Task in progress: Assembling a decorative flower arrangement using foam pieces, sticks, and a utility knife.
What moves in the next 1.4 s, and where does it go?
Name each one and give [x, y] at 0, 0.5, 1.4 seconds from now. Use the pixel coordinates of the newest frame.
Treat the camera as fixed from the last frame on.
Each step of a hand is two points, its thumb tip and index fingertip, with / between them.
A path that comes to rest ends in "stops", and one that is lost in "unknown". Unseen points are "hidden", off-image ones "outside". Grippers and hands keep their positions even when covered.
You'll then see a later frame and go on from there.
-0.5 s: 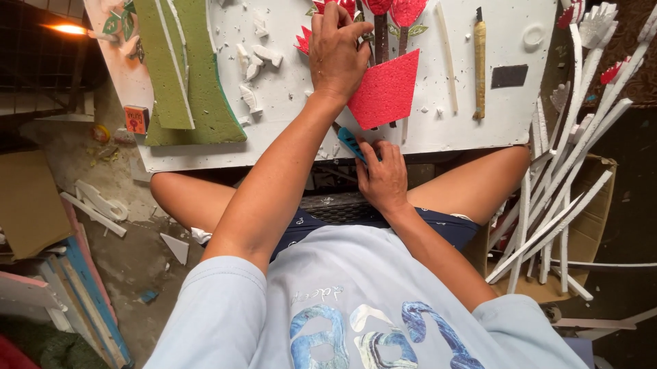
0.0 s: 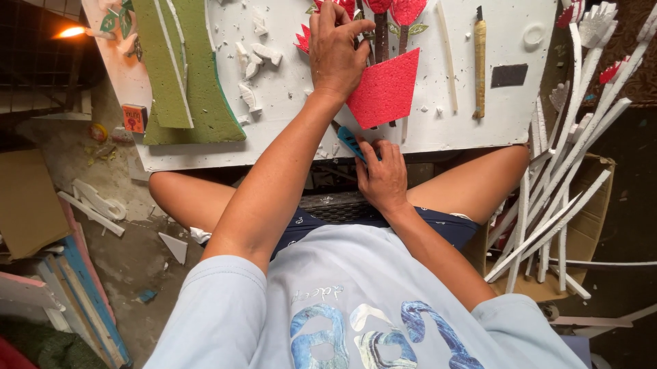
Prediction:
left hand: [362, 37]/[371, 26] [364, 40]/[369, 26] [326, 66]/[330, 51]

